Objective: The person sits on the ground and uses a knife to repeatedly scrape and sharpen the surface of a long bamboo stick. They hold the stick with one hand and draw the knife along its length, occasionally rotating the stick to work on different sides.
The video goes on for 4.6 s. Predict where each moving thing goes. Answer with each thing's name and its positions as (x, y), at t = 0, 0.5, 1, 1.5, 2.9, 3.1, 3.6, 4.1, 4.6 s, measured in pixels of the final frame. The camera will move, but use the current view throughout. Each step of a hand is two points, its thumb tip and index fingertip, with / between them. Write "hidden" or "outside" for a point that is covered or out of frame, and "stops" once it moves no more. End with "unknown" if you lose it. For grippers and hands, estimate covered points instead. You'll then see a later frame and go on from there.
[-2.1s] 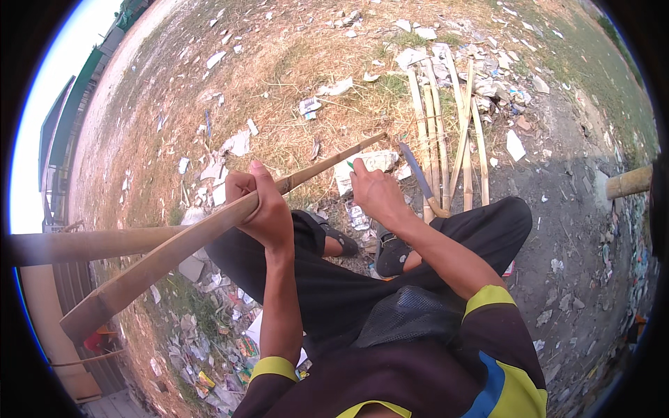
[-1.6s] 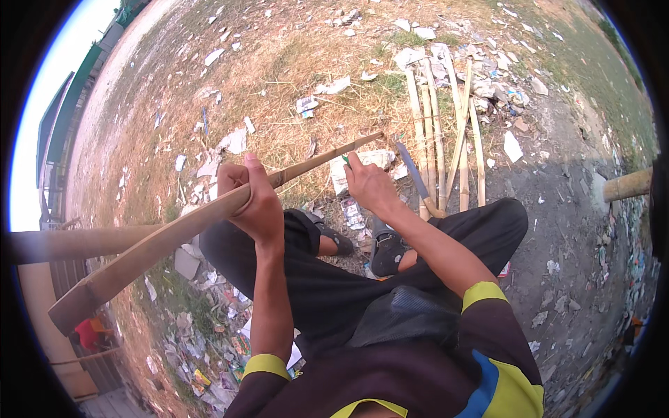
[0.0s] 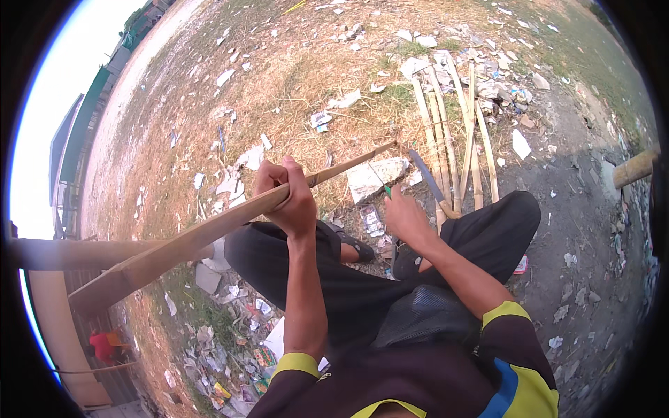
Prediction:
long split bamboo stick: (268, 200) (265, 199) (265, 200) (262, 194) (249, 200) (260, 207) (263, 194) (264, 198) (266, 201)
green-handled knife: (387, 189) (335, 183) (362, 175) (351, 170) (320, 182) (322, 188) (343, 180) (337, 178) (338, 177)
left hand: (286, 157)/(287, 187) (278, 157)/(286, 183) (276, 158)/(281, 186) (274, 157)/(278, 183) (255, 166)/(262, 188) (271, 167)/(270, 195) (277, 156)/(273, 183) stops
right hand: (386, 192)/(394, 190) (340, 191)/(349, 192) (359, 184)/(369, 184) (355, 181)/(364, 182) (323, 188)/(329, 186) (325, 195)/(336, 193) (341, 192)/(352, 190) (339, 187)/(349, 185) (337, 186)/(347, 186)

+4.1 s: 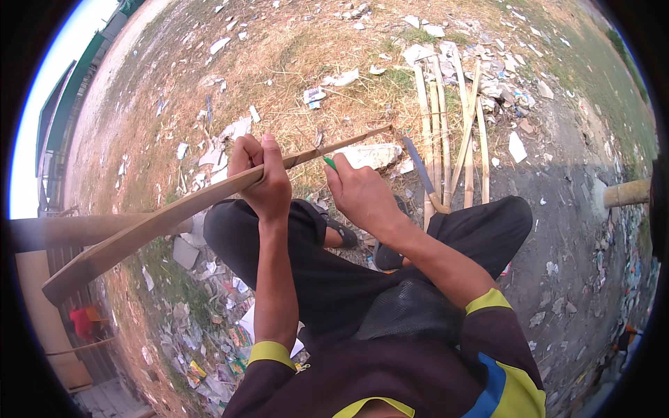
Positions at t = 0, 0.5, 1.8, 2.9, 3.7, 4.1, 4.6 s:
long split bamboo stick: (247, 179) (249, 183) (236, 178) (255, 175) (245, 154) (249, 151) (243, 162)
green-handled knife: (328, 161) (329, 159) (347, 150) (392, 155) (373, 150) (361, 149) (336, 148)
left hand: (266, 133)/(261, 164) (265, 137)/(261, 168) (259, 140)/(251, 169) (279, 131)/(271, 163) (268, 116)/(262, 145) (277, 117)/(271, 148) (260, 119)/(262, 149)
right hand: (330, 170)/(340, 170) (327, 169)/(338, 170) (349, 156)/(359, 155) (390, 160)/(396, 165) (375, 142)/(369, 157) (403, 176)/(409, 177) (343, 155)/(345, 156)

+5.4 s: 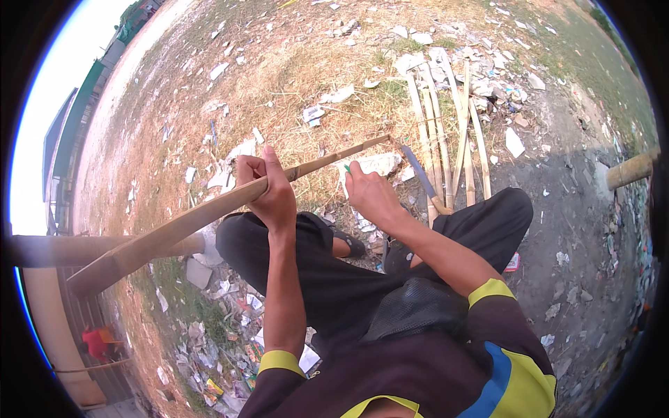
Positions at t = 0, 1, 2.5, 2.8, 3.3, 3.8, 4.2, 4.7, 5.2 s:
long split bamboo stick: (251, 191) (253, 192) (256, 183) (273, 188) (267, 191) (275, 188) (269, 191) (279, 187) (278, 184)
green-handled knife: (346, 167) (347, 169) (344, 165) (328, 176) (329, 176) (341, 170) (330, 173) (368, 166) (347, 163)
left hand: (265, 149)/(266, 176) (268, 152)/(267, 180) (279, 147)/(274, 175) (290, 147)/(286, 174) (291, 142)/(285, 174) (298, 141)/(293, 171) (294, 146)/(289, 177) (310, 139)/(299, 173) (289, 137)/(294, 171)
right hand: (345, 173)/(354, 170) (349, 176)/(357, 177) (346, 173)/(350, 182) (338, 181)/(339, 195) (335, 181)/(337, 194) (349, 175)/(346, 192) (343, 179)/(351, 193) (379, 167)/(377, 186) (356, 166)/(357, 179)

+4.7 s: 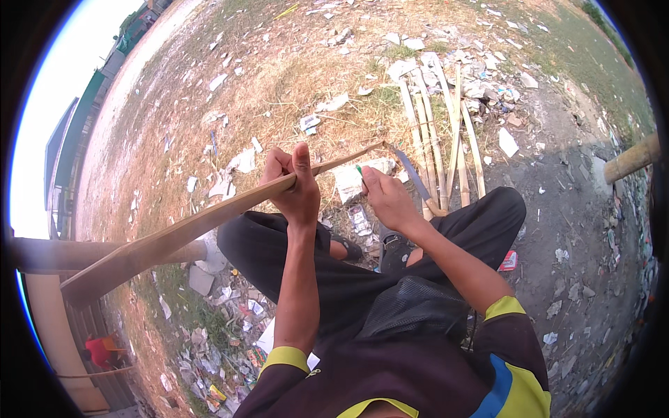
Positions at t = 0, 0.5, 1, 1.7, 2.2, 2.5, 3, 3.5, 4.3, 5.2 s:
long split bamboo stick: (273, 188) (272, 185) (254, 188) (242, 183) (237, 191) (238, 199) (234, 192) stops
green-handled knife: (359, 168) (340, 167) (348, 161) (352, 159) (320, 165) (302, 177) (383, 174) (318, 172) (349, 172) (351, 164)
left hand: (300, 143)/(292, 175) (281, 141)/(286, 173) (257, 149)/(269, 177) (244, 143)/(256, 170) (240, 153)/(254, 176) (242, 160)/(255, 181) (247, 152)/(257, 174) (245, 151)/(254, 176) (241, 153)/(250, 177) (239, 157)/(250, 177)
right hand: (369, 169)/(368, 188) (348, 169)/(350, 182) (348, 166)/(353, 178) (356, 158)/(360, 173) (327, 162)/(334, 182) (305, 178)/(317, 192) (381, 177)/(389, 187) (320, 175)/(330, 187) (349, 174)/(358, 187) (349, 165)/(356, 180)

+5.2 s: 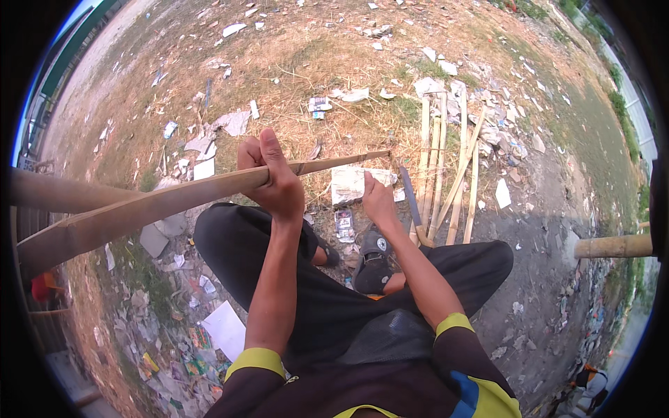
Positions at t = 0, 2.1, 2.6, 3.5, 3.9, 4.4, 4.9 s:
long split bamboo stick: (248, 179) (270, 200) (286, 210) (283, 210) (262, 196) (254, 172) (271, 180)
green-handled knife: (365, 172) (340, 185) (365, 185) (349, 189) (339, 180) (409, 181) (362, 173)
left hand: (266, 134)/(271, 164) (334, 195)/(308, 176) (343, 208)/(323, 190) (325, 192)/(325, 184) (314, 187)/(310, 177) (323, 171)/(315, 163) (331, 171)/(320, 167)
right hand: (365, 174)/(363, 189) (348, 189)/(347, 200) (365, 192)/(365, 201) (351, 198)/(357, 210) (338, 189)/(351, 198) (412, 187)/(410, 197) (361, 179)/(361, 194)

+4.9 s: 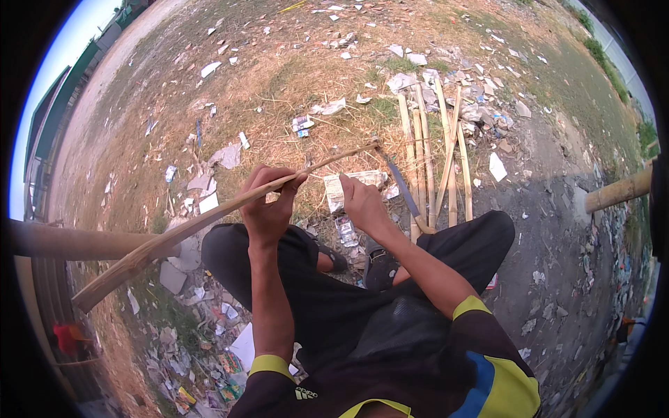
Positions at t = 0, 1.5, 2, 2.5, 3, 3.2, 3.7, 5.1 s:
long split bamboo stick: (254, 194) (274, 190) (276, 188) (273, 207) (276, 188) (272, 202) (262, 214) (254, 204)
green-handled knife: (340, 175) (349, 168) (351, 162) (404, 185) (378, 169) (373, 159) (327, 183) (326, 176)
left hand: (304, 176)/(293, 175) (303, 170)/(292, 177) (307, 167)/(296, 175) (317, 172)/(305, 179) (306, 175)/(294, 178) (305, 187)/(295, 183) (308, 195)/(299, 187) (304, 185)/(293, 182)
right hand: (339, 180)/(344, 194) (344, 174)/(350, 185) (355, 162)/(364, 177) (405, 183)/(411, 195) (375, 167)/(381, 181) (373, 161)/(376, 180) (331, 188)/(341, 201) (332, 179)/(345, 190)

